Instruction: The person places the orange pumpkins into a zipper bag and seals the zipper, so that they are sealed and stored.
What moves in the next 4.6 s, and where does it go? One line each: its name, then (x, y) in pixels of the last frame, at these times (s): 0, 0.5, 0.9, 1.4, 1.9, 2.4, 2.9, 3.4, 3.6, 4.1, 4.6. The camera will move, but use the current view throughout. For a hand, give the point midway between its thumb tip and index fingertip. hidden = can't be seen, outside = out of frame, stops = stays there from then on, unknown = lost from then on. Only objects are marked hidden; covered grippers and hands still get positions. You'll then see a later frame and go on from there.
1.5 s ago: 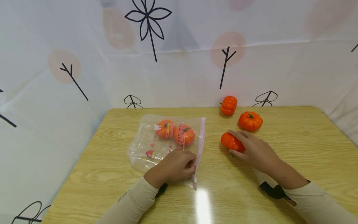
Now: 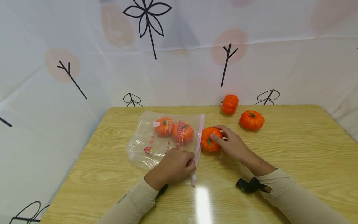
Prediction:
small orange pumpkin: (211, 139) (209, 140) (208, 140) (207, 139) (203, 140) (202, 141) (202, 141) (201, 141) (201, 140) (198, 139) (197, 140)
left hand: (194, 166) (196, 168) (197, 169) stops
right hand: (217, 131) (215, 132) (214, 132) (213, 136) (210, 139) (209, 139) (213, 142) (216, 148) (215, 147) (213, 146) (212, 146)

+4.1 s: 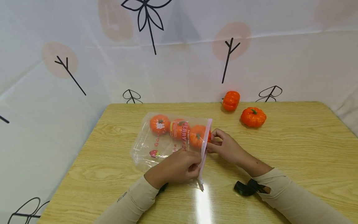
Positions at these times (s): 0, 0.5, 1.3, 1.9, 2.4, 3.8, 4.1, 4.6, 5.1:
small orange pumpkin: (199, 137) (198, 137) (196, 137) (194, 137) (192, 136) (188, 139) stops
right hand: (214, 144) (213, 144) (212, 144) (210, 146) (209, 146) (208, 148) (209, 148) (214, 142) (222, 132)

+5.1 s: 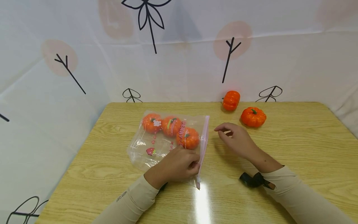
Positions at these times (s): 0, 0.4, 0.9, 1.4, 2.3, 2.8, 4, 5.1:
small orange pumpkin: (253, 117) (253, 117) (253, 117) (253, 117) (252, 118) (248, 120) (233, 125) (217, 133)
right hand: (222, 132) (235, 121) (250, 112) (256, 111) (259, 114) (254, 116) (238, 124) (222, 133)

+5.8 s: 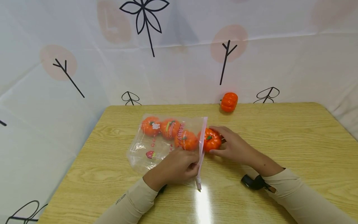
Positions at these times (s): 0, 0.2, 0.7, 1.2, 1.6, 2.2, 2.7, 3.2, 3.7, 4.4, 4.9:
clear zipper bag with pink zip: (168, 146) (168, 146) (166, 147) (169, 145) (171, 144) (171, 144) (170, 144) (168, 144) (174, 137) stops
small orange pumpkin: (210, 140) (209, 141) (207, 144) (209, 143) (209, 141) (204, 144) (201, 144) (200, 144) (203, 141) (195, 142) (194, 141)
left hand: (199, 169) (199, 169) (201, 166) (201, 167) (201, 167) (202, 164) (201, 165) (200, 164) (199, 160) stops

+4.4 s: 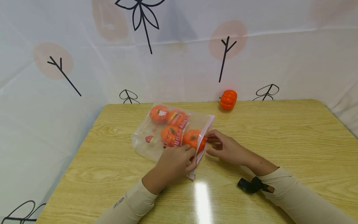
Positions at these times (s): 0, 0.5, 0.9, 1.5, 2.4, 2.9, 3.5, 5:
small orange pumpkin: (194, 141) (193, 140) (195, 142) (190, 142) (183, 142) stops
right hand: (211, 144) (211, 144) (211, 144) (209, 147) (206, 151) (212, 143) (229, 120) (235, 103)

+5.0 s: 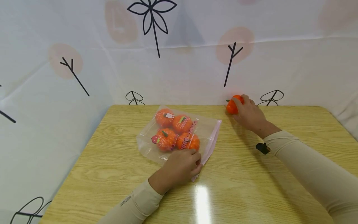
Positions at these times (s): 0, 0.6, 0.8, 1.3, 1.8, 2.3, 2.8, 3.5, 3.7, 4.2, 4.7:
small orange pumpkin: (235, 105) (236, 107) (236, 108) (238, 111) (236, 121) (234, 131) (231, 142) (222, 145) (220, 144) (216, 143) (212, 144)
right hand: (240, 107) (241, 109) (242, 109) (243, 110) (240, 119) (239, 130) (234, 142) (226, 144) (224, 142) (223, 141) (223, 149)

